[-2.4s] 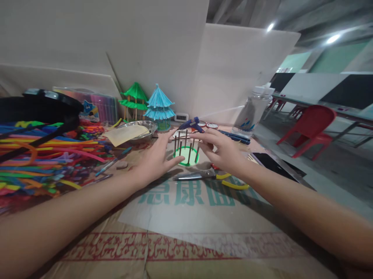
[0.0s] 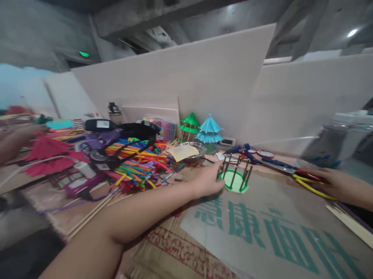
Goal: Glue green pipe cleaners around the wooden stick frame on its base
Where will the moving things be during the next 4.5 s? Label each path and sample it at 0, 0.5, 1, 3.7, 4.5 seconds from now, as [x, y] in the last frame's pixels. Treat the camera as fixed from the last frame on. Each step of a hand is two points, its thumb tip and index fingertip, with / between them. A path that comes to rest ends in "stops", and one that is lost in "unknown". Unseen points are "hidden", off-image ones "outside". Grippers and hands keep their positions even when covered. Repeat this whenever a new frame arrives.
purple pipe cleaner pavilion: [100, 142] [100, 142] [100, 142] [155, 93] [226, 152]
left hand: [223, 181]/[226, 162] [219, 183]/[224, 164] [169, 147]/[170, 151] [144, 38]/[152, 52] [253, 87]/[258, 88]

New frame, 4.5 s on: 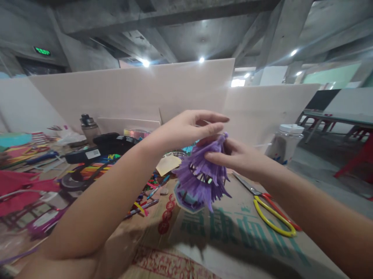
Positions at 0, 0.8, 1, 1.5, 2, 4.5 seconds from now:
purple pipe cleaner pavilion: [202, 174] [216, 198] [214, 196] [214, 201] [165, 119] hidden
green pipe cleaner pavilion: hidden [175, 135] [175, 135] [163, 111] [91, 90] [146, 118]
light blue pipe cleaner pavilion: [188, 150] [188, 150] [188, 150] [188, 150] [188, 150] [205, 204]
left hand: [217, 123]/[223, 119] [177, 138]/[168, 130] [174, 136]/[167, 127] [165, 110]/[154, 99] [100, 103]/[67, 80] [146, 122]/[133, 108]
right hand: [204, 154]/[197, 147] [225, 212]/[213, 175] [219, 207]/[211, 175] [213, 199]/[210, 177] [172, 109]/[177, 102] [180, 157]/[178, 167]

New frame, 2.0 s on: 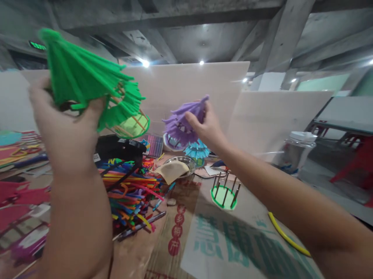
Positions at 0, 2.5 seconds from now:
green pipe cleaner pavilion: [99, 89] [155, 124]
light blue pipe cleaner pavilion: [198, 151] [219, 220]
left hand: [108, 105]/[70, 77] [156, 126]/[142, 111]
right hand: [185, 113]/[190, 105] [207, 173]/[199, 181]

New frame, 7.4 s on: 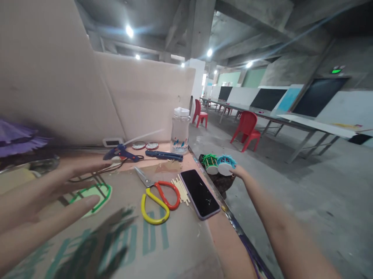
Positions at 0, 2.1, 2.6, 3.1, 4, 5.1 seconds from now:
wooden stick frame on green-rimmed base: [90, 194] [90, 194] [90, 194] [90, 194] [88, 194] [70, 205]
light blue pipe cleaner pavilion: [226, 164] [216, 167] stops
red pipe cleaner pavilion: hidden [45, 121] [62, 141] [59, 140] stops

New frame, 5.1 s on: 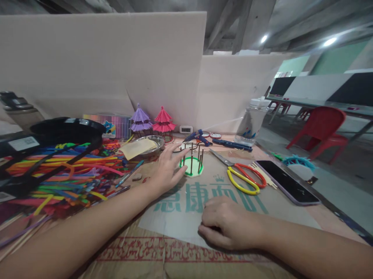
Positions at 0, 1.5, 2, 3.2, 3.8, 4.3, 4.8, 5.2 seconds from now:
green pipe cleaner: hidden hidden hidden [160, 179] [212, 129] [203, 142] [199, 150] [197, 153]
left hand: [186, 167]/[191, 152] [63, 185]/[76, 187] [78, 186]/[83, 187] [140, 95]/[132, 105] [202, 130]/[199, 132] [199, 142]/[199, 144] [194, 160]/[193, 154] [193, 161]/[192, 160]
right hand: [200, 230]/[213, 237] [203, 192]/[214, 198] [203, 192]/[215, 198] [213, 172]/[215, 186] [222, 130]/[213, 130] [210, 142]/[204, 144] [206, 152]/[200, 151] [205, 152]/[199, 152]

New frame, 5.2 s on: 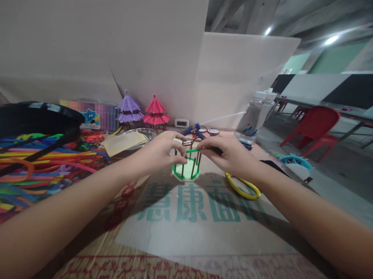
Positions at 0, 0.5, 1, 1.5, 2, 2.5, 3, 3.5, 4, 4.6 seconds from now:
green pipe cleaner: [193, 151] [192, 158] [192, 158] [193, 159] [192, 159] [192, 159] [192, 160] [193, 159] [207, 155] [225, 155]
left hand: [187, 160]/[187, 159] [182, 152]/[186, 152] [184, 154]/[187, 157] [184, 154]/[186, 157] [184, 154]/[186, 157] [184, 154]/[187, 157] [184, 153]/[186, 156] [186, 152]/[190, 154] [195, 154]/[200, 153] [207, 151]/[210, 153]
right hand: [202, 150]/[195, 150] [201, 155]/[194, 157] [201, 158]/[196, 159] [202, 160]/[199, 162] [202, 160]/[198, 161] [202, 161]/[198, 163] [202, 160]/[196, 161] [201, 159]/[198, 160] [203, 154]/[201, 154] [212, 147]/[208, 150]

